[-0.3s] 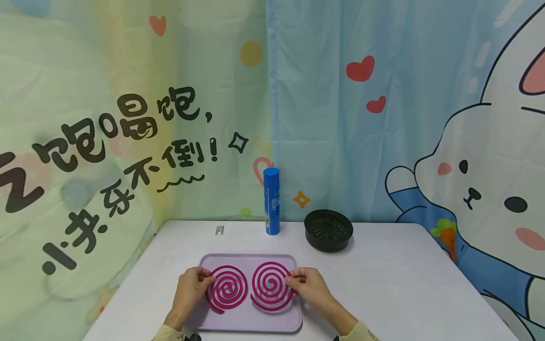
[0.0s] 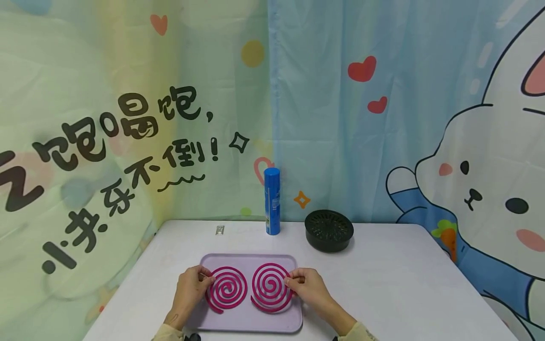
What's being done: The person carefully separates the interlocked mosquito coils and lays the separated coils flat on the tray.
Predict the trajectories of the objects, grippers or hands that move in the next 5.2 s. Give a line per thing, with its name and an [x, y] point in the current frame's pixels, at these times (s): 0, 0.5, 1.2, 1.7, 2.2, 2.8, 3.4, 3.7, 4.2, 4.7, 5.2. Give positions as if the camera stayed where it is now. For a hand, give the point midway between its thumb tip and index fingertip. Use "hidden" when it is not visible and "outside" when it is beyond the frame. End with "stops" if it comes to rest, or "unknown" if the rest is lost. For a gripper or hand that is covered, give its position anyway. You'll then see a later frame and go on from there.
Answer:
left hand: [220, 274] [217, 275] [244, 291] [246, 286] [263, 288] stops

